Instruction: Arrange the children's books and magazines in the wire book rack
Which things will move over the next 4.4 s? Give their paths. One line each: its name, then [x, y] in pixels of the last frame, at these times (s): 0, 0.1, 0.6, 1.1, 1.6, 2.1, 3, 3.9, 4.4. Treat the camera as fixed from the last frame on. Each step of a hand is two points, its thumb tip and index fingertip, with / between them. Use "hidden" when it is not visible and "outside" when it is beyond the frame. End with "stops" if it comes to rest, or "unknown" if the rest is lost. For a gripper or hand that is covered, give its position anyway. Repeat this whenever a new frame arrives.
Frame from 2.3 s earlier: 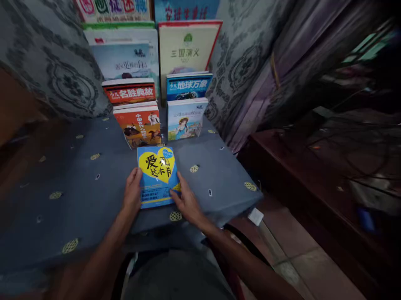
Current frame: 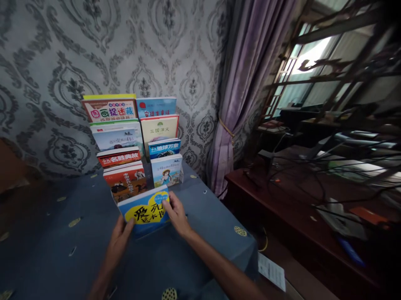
blue book with yellow heart: [146, 213] [149, 213] [149, 214] [147, 221] [154, 205] [169, 170] [171, 167] [170, 163] [174, 167]
left hand: [135, 216]/[135, 209] [139, 221]/[138, 212] [140, 226]/[135, 221] unknown
right hand: [163, 199]/[159, 201] [163, 207]/[161, 206] [163, 217]/[165, 214] [164, 219]/[166, 220] [167, 209]/[167, 207] [178, 174]/[177, 171] [179, 170]/[179, 170] [178, 170]/[178, 167] [177, 170]/[177, 166]

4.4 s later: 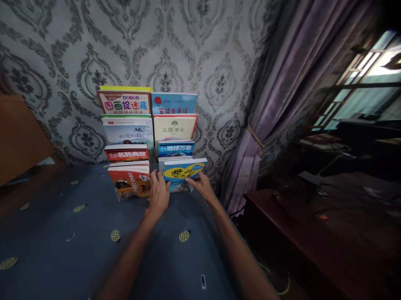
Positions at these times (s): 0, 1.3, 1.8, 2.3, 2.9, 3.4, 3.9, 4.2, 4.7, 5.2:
blue book with yellow heart: [183, 172] [183, 171] [183, 170] [182, 170] [183, 170] [185, 170] [189, 170] [194, 178] [179, 195] [179, 189]
left hand: [167, 180]/[164, 173] [166, 180]/[166, 174] [166, 180]/[166, 175] [166, 180]/[165, 174] [166, 179]/[165, 174] [166, 181]/[164, 174] [168, 179]/[166, 173] [169, 186]/[167, 183] [130, 187]/[137, 181] [126, 190]/[134, 186]
right hand: [186, 177]/[187, 172] [183, 176]/[187, 174] [183, 176]/[187, 173] [184, 176]/[189, 169] [185, 175]/[190, 170] [187, 174]/[191, 169] [189, 175]/[194, 168] [191, 182]/[196, 176] [185, 197]/[187, 192] [186, 192]/[188, 187]

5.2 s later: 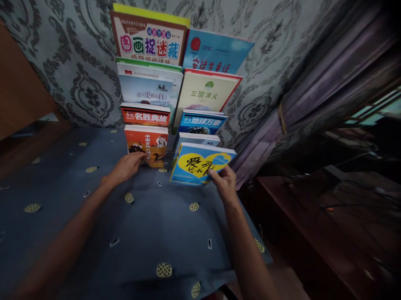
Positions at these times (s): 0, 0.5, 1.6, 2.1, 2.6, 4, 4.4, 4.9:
blue book with yellow heart: [199, 165] [214, 177] [228, 178] [226, 178] [227, 179] hidden [224, 179] [223, 179]
left hand: [141, 159]/[148, 156] [150, 166]/[156, 163] [151, 147]/[158, 140] [152, 136]/[150, 121] [148, 137]/[144, 124] [185, 110]/[180, 105] [199, 117]/[197, 113] [192, 108]/[193, 106]
right hand: [209, 169]/[210, 164] [224, 180]/[226, 176] [242, 181]/[239, 178] stops

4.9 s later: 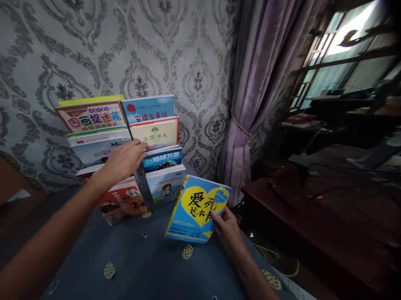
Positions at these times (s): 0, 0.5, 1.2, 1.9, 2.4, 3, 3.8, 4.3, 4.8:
blue book with yellow heart: [198, 209] [195, 212] [192, 211] [191, 214] [191, 215] [191, 215] [191, 215] [191, 215] [196, 208]
dark blue book with Earth cover: [164, 160] [164, 160] [163, 161] [162, 160] [163, 160] [164, 162] [163, 161] [144, 133] [125, 226]
left hand: [145, 153]/[147, 150] [139, 158]/[145, 157] [139, 159]/[143, 159] [134, 160]/[145, 156] [134, 161]/[144, 160] [137, 167]/[145, 165] [151, 156]/[149, 156] [121, 109]/[114, 115] [104, 188]/[100, 193]
right hand: [210, 209]/[207, 201] [205, 212]/[203, 202] [203, 213]/[202, 204] [202, 214]/[200, 205] [201, 217]/[200, 207] [201, 216]/[200, 206] [202, 216]/[199, 205] [202, 216]/[200, 206] [204, 211]/[204, 201]

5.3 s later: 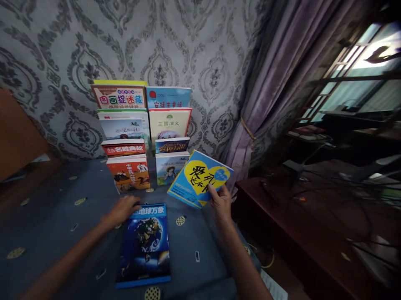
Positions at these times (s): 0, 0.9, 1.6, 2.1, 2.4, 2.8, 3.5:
blue book with yellow heart: [200, 181] [185, 124] [172, 141] [174, 146] [171, 146] stops
left hand: [145, 207]/[142, 208] [160, 142]/[171, 137] [160, 143]/[159, 141] [160, 139]/[161, 133] [157, 140]/[161, 136] [153, 143]/[156, 140] [157, 143]/[156, 142]
right hand: [209, 183]/[210, 179] [190, 128]/[193, 122] [180, 146]/[181, 143] [182, 143]/[187, 139] [181, 138]/[184, 133] [183, 138]/[184, 136] [182, 142]/[183, 143]

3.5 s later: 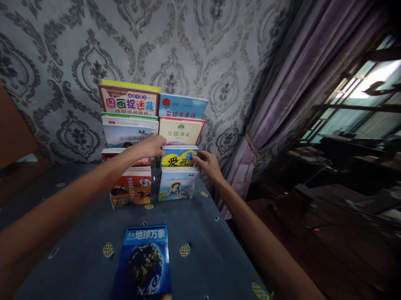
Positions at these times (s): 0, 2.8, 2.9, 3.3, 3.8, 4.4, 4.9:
dark blue book with Earth cover: [145, 265] [145, 265] [145, 265] [140, 274] [140, 284] [185, 191] [181, 188]
left hand: [163, 155]/[162, 154] [168, 171]/[171, 166] [163, 180]/[168, 170] [126, 242]/[131, 231] [138, 254]/[140, 241] [170, 192]/[172, 185] [168, 185]/[170, 182]
right hand: [191, 156]/[192, 157] [189, 161]/[186, 164] [198, 168]/[198, 167] [152, 260]/[158, 235] [142, 286]/[159, 239] [189, 197]/[188, 195] [189, 188]/[188, 185]

